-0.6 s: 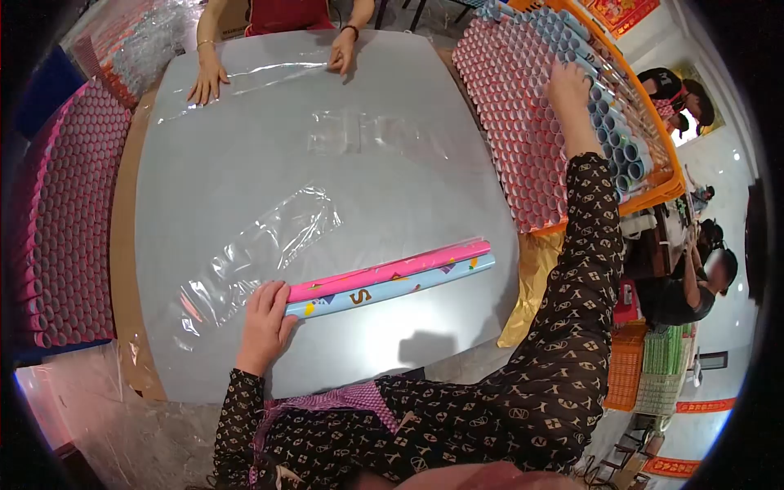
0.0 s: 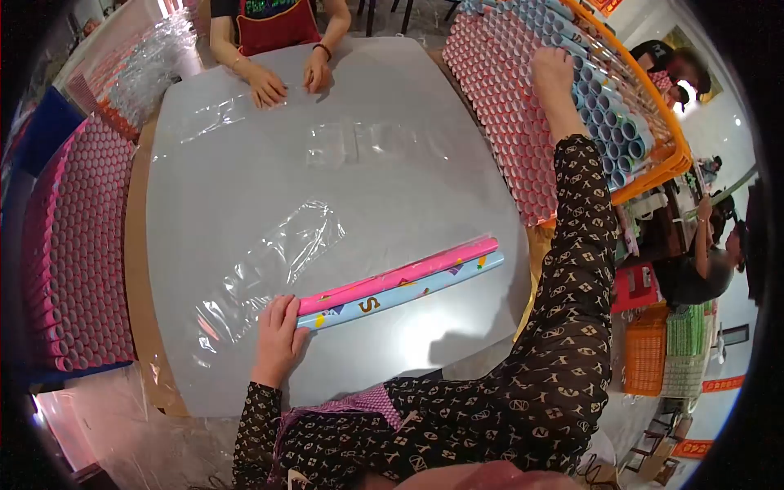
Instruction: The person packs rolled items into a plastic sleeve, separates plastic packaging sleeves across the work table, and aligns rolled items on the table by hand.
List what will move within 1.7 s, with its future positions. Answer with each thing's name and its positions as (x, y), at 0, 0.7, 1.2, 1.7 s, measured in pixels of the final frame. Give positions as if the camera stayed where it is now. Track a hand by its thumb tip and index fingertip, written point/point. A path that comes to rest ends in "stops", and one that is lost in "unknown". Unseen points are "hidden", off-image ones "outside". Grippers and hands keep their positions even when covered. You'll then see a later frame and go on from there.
right hand: (542, 57)/(545, 58) (536, 70)/(541, 63) (531, 61)/(541, 47) (528, 55)/(528, 53)

